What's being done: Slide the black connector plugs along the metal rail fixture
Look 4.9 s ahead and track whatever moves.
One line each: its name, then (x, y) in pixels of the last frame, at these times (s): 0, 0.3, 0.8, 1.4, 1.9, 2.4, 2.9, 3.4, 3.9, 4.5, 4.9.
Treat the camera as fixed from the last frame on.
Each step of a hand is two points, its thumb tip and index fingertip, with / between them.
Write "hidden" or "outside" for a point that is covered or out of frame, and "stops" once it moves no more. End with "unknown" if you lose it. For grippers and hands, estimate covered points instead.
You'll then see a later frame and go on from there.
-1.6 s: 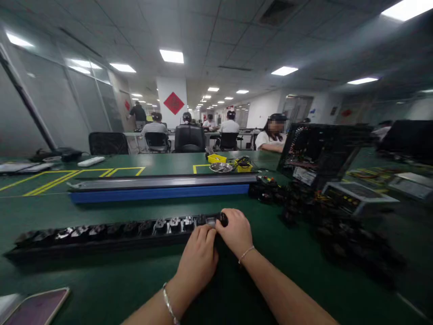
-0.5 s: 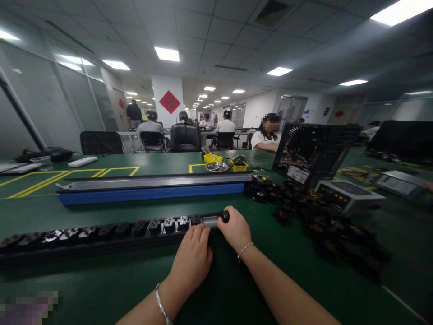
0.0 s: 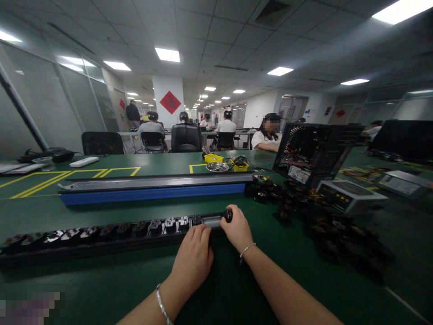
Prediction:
black connector plug: (229, 215) (231, 215) (236, 214) (244, 212) (276, 216) hidden hidden hidden hidden hidden hidden
left hand: (206, 246)/(213, 230) (206, 246)/(213, 231) (206, 245)/(214, 230) (206, 245)/(214, 229) (207, 244)/(213, 228) (207, 245)/(213, 229) (207, 246)/(212, 229) (202, 243)/(207, 237) (199, 242)/(202, 237) (199, 247)/(202, 228) (199, 248)/(203, 234)
right hand: (225, 219)/(226, 209) (230, 218)/(227, 208) (232, 217)/(233, 208) (241, 215)/(241, 211) (274, 222)/(273, 219) (279, 224)/(272, 222) (278, 217)/(272, 217) (205, 234)/(201, 218) (199, 226)/(195, 214) (199, 223)/(198, 215) (205, 222)/(202, 214)

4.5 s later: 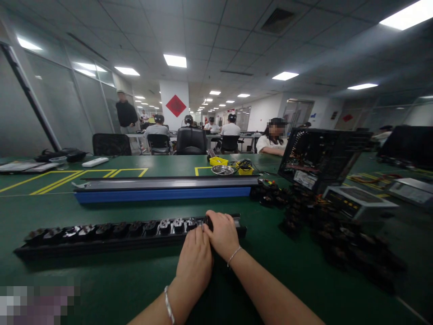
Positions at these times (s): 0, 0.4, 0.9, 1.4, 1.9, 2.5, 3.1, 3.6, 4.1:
black connector plug: (209, 222) (212, 222) (212, 221) (213, 221) (213, 220) (215, 220) (218, 218) (224, 217) (226, 217)
right hand: (206, 224)/(205, 217) (211, 224)/(208, 215) (210, 222)/(209, 217) (209, 221)/(209, 216) (210, 220)/(209, 216) (212, 220)/(210, 217) (215, 220)/(214, 218) (221, 220)/(225, 214) (223, 219)/(225, 212)

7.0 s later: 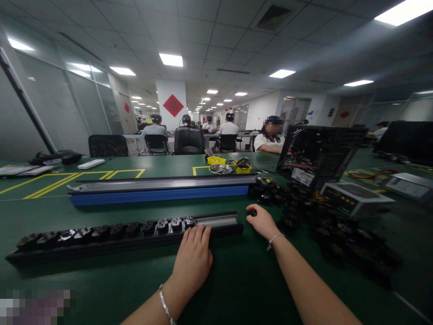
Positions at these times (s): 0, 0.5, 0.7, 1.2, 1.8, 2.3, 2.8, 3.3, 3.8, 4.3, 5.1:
black connector plug: (252, 212) (270, 214) (272, 212) (274, 210) hidden hidden hidden hidden hidden hidden hidden
left hand: (207, 247)/(212, 228) (205, 247)/(211, 228) (205, 247)/(211, 228) (207, 249)/(211, 227) (182, 225)/(176, 209) (180, 223)/(176, 219) stops
right hand: (250, 217)/(246, 211) (267, 218)/(265, 213) (271, 217)/(268, 209) (272, 212)/(274, 206) (208, 223)/(204, 212) (185, 224)/(188, 217) (187, 224)/(189, 219) (191, 223)/(192, 220) (192, 223)/(194, 220) stops

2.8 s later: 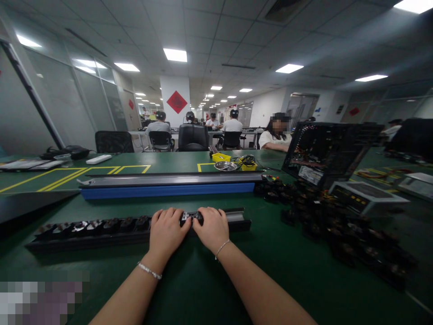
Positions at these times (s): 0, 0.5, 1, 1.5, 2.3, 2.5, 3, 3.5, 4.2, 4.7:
black connector plug: (199, 217) (200, 217) (201, 217) (202, 217) (203, 216) (204, 215) (209, 214) (211, 214) (214, 214) (215, 214)
right hand: (195, 219)/(197, 214) (198, 219)/(200, 216) (200, 218)/(201, 216) (201, 218)/(202, 215) (200, 215)/(203, 216) (200, 216)/(204, 216) (207, 215)/(208, 215) (208, 215)/(210, 214) (210, 216)/(216, 213) (212, 215)/(216, 213)

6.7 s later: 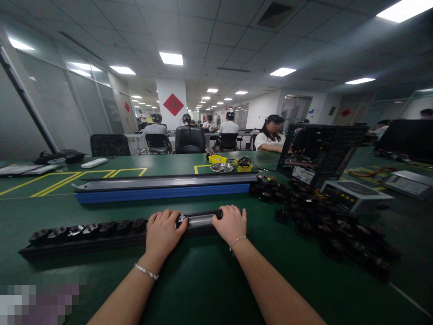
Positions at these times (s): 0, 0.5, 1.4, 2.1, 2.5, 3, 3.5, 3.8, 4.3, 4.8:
black connector plug: (219, 214) (221, 214) (222, 214) (222, 213) (223, 213) (225, 212) (227, 211) (229, 211) (231, 209) (237, 209)
right hand: (217, 215)/(218, 213) (218, 215)/(222, 211) (219, 215)/(222, 210) (221, 214)/(222, 210) (221, 214)/(225, 210) (224, 214)/(226, 205) (226, 214)/(226, 206) (227, 214)/(228, 205) (230, 213)/(230, 202) (233, 212)/(236, 206)

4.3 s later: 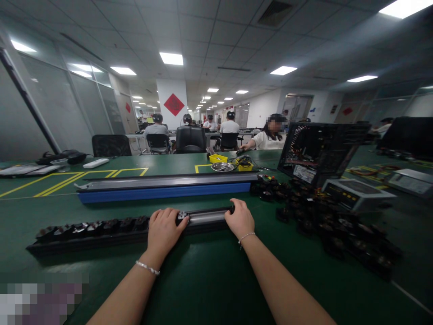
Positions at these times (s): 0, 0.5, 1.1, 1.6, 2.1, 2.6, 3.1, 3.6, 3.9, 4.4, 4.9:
black connector plug: (232, 208) (238, 208) (240, 208) (245, 206) (256, 205) (261, 207) (264, 210) (268, 213) stops
left hand: (186, 217)/(181, 214) (187, 217)/(181, 215) (186, 218)/(180, 214) (186, 218)/(180, 214) (186, 217)/(180, 214) (187, 218)/(180, 214) (184, 217)/(180, 215) (183, 217)/(181, 215) (184, 218)/(182, 215) (189, 219)/(187, 211) (197, 224)/(182, 207)
right hand: (231, 212)/(231, 201) (233, 210)/(237, 204) (235, 210)/(239, 204) (239, 211)/(240, 204) (251, 208)/(253, 203) (261, 210)/(260, 202) (261, 203)/(259, 196) (228, 210)/(224, 207) stops

